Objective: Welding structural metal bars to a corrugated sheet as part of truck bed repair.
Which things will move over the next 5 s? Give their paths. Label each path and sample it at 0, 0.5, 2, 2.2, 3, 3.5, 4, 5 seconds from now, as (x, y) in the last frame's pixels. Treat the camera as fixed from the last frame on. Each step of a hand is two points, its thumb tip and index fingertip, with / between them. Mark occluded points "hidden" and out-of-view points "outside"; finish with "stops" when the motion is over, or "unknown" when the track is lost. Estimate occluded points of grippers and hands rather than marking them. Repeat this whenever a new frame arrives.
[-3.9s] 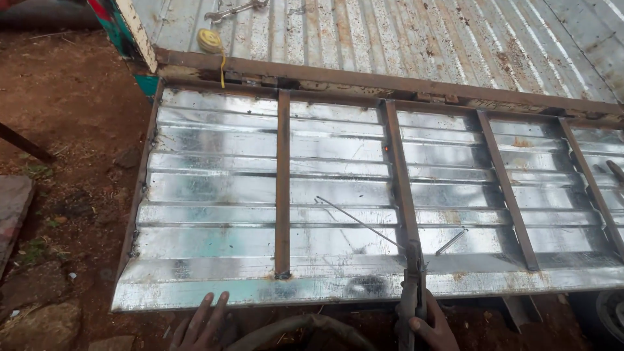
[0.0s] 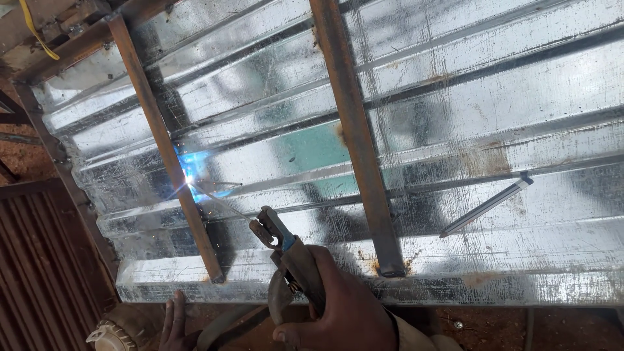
welding electrode holder with rod: (295, 263) (312, 261) (28, 262) (41, 259) (49, 255) (43, 254) (52, 253) outside
left hand: (210, 333)/(205, 322) (206, 318)/(198, 297) (197, 299)/(191, 283) (196, 297)/(190, 286) (198, 295)/(194, 286) (204, 296)/(202, 283) (200, 298)/(197, 285) (179, 313)/(182, 299)
right hand: (283, 326)/(296, 253) (277, 336)/(305, 244) (23, 300)/(41, 245) (32, 299)/(54, 242) (35, 299)/(69, 242) (25, 302)/(65, 243) (34, 298)/(74, 240) outside

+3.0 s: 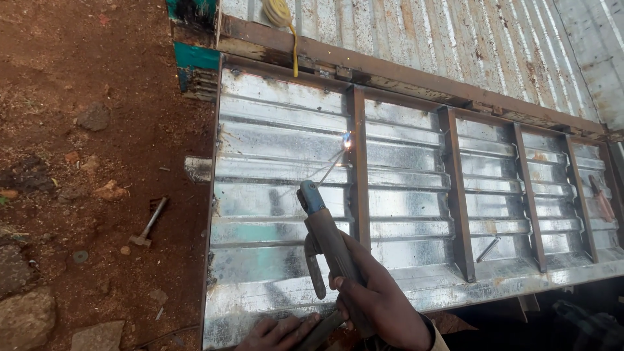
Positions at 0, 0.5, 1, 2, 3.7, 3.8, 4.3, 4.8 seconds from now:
welding electrode holder with rod: (329, 244) (335, 241) (335, 242) (478, 342) outside outside outside outside
left hand: (299, 340)/(311, 323) (298, 343)/(312, 322) (299, 343)/(313, 322) outside/(286, 345) outside/(327, 344) outside/(330, 343) outside/(323, 342) outside/(322, 338)
right hand: (338, 282)/(339, 236) (347, 279)/(346, 235) (347, 278)/(347, 235) outside/(519, 332) outside outside outside outside

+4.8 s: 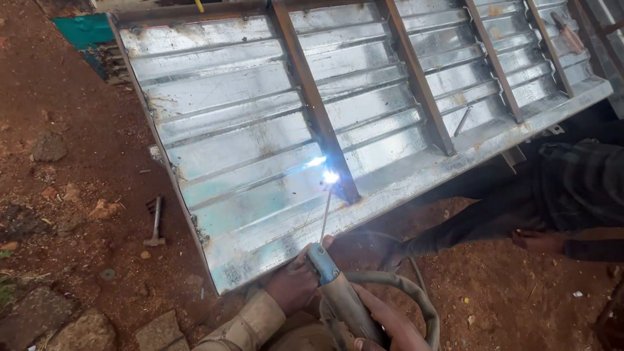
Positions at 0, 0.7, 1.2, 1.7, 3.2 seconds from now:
welding electrode holder with rod: (343, 299) (341, 297) (434, 269) (453, 220) (453, 219)
left hand: (314, 280)/(322, 258) (322, 283)/(330, 258) (318, 292)/(312, 276) (323, 279)/(319, 265) (327, 267)/(323, 248)
right hand: (356, 341)/(360, 290) (355, 333)/(354, 283) (440, 301)/(444, 253) (462, 249)/(458, 212) (464, 250)/(461, 212)

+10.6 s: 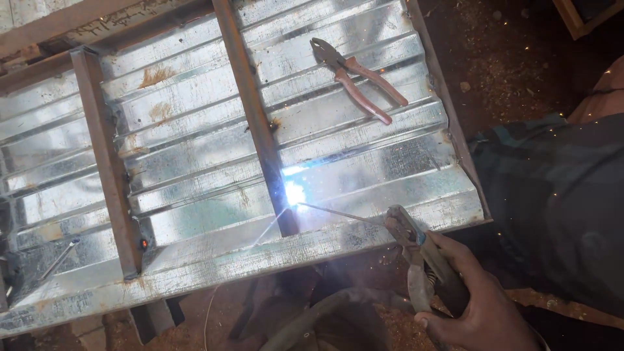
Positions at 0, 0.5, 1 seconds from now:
welding electrode holder with rod: (431, 263) (426, 263) (445, 301)
right hand: (421, 315)/(430, 235) (417, 313)/(429, 238) (435, 344)/(455, 265)

